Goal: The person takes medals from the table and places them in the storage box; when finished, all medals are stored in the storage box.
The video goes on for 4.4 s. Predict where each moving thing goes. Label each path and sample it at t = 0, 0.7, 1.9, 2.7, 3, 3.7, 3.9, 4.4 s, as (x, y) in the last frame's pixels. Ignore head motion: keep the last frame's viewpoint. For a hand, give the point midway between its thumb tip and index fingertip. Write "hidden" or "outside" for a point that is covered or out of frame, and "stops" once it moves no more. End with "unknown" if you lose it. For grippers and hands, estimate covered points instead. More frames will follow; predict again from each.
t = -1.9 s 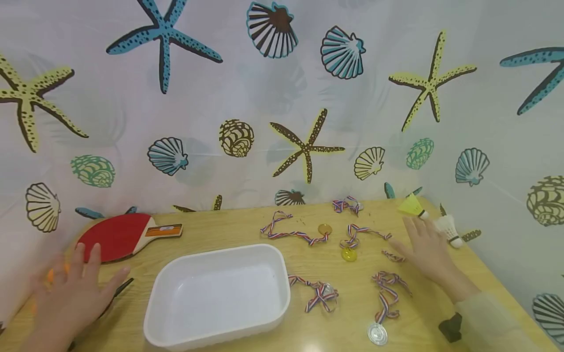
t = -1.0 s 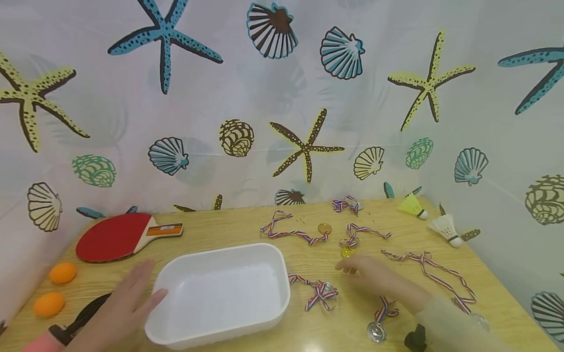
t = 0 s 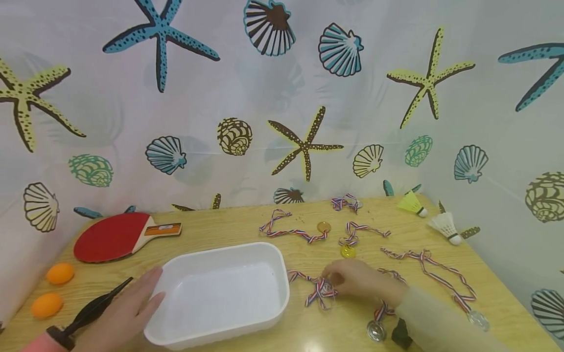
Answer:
silver medal with striped ribbon: (326, 287) (351, 264) (354, 231) (343, 228) (342, 228) (314, 212) (299, 208) (233, 223)
right hand: (309, 273) (333, 250) (338, 223) (327, 216) (320, 212) (295, 198) (282, 199) (223, 213)

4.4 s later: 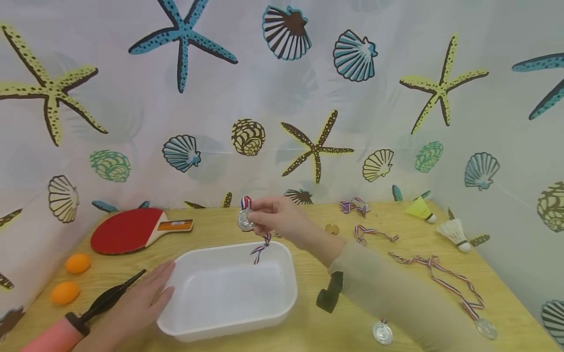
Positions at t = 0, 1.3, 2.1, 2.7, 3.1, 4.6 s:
silver medal with striped ribbon: (247, 220) (196, 275) (215, 281) (202, 284) (197, 291) (198, 283)
right hand: (237, 211) (192, 257) (209, 267) (197, 272) (196, 277) (254, 212)

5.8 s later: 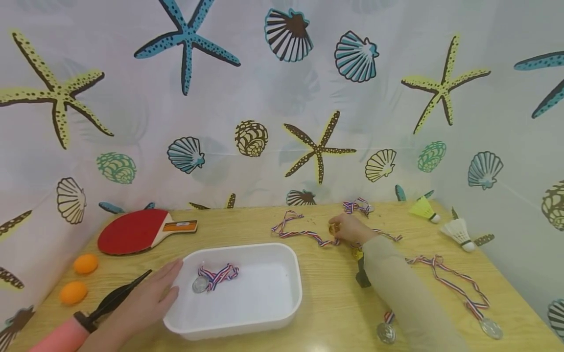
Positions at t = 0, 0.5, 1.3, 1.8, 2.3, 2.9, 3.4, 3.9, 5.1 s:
bronze medal with striped ribbon: (334, 230) (332, 232) (328, 234) (339, 220) (336, 203) (336, 190) (326, 168) (303, 148) (181, 269)
right hand: (312, 224) (313, 227) (317, 230) (315, 212) (317, 196) (318, 181) (310, 162) (291, 143) (185, 245)

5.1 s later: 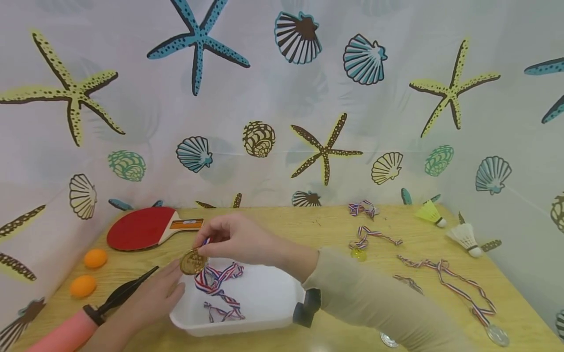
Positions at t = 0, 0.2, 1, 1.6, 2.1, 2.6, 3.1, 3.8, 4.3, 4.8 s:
bronze medal with striped ribbon: (194, 263) (197, 274) (235, 314) (245, 313) (240, 309) (240, 309) (243, 309) (242, 303) (228, 310) (242, 315)
right hand: (194, 242) (197, 253) (228, 293) (240, 295) (236, 287) (237, 286) (236, 285) (234, 284) (222, 287) (234, 296)

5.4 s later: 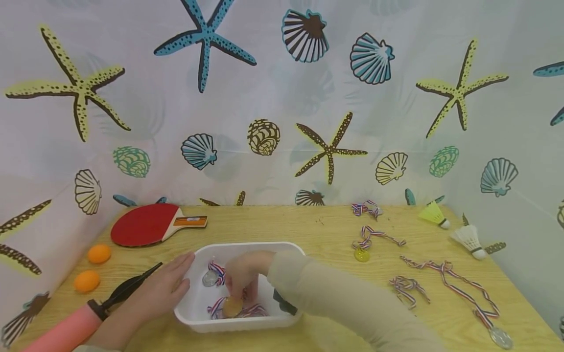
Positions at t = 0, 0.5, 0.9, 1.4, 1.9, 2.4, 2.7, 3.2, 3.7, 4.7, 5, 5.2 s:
bronze medal with striped ribbon: (233, 307) (211, 284) (208, 298) (206, 302) (204, 304) (202, 309) (203, 302) stops
right hand: (228, 285) (209, 269) (206, 278) (207, 280) (206, 282) (205, 282) (208, 268) (242, 234) (318, 214) (340, 244) (343, 243) (344, 241)

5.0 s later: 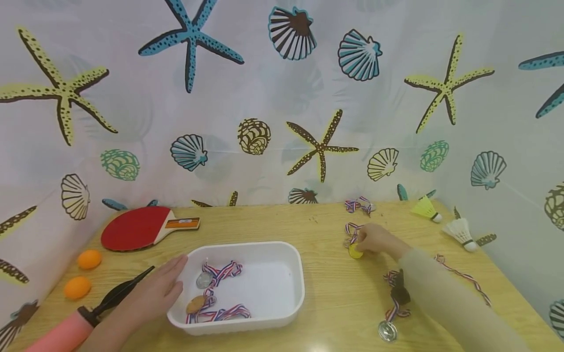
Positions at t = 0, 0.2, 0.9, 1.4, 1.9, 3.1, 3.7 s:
gold medal with striped ribbon: (355, 251) (359, 252) (368, 209) (364, 196) (354, 194) (285, 200) (252, 229)
right hand: (337, 241) (337, 239) (349, 203) (346, 191) (332, 184) (272, 194) (241, 219)

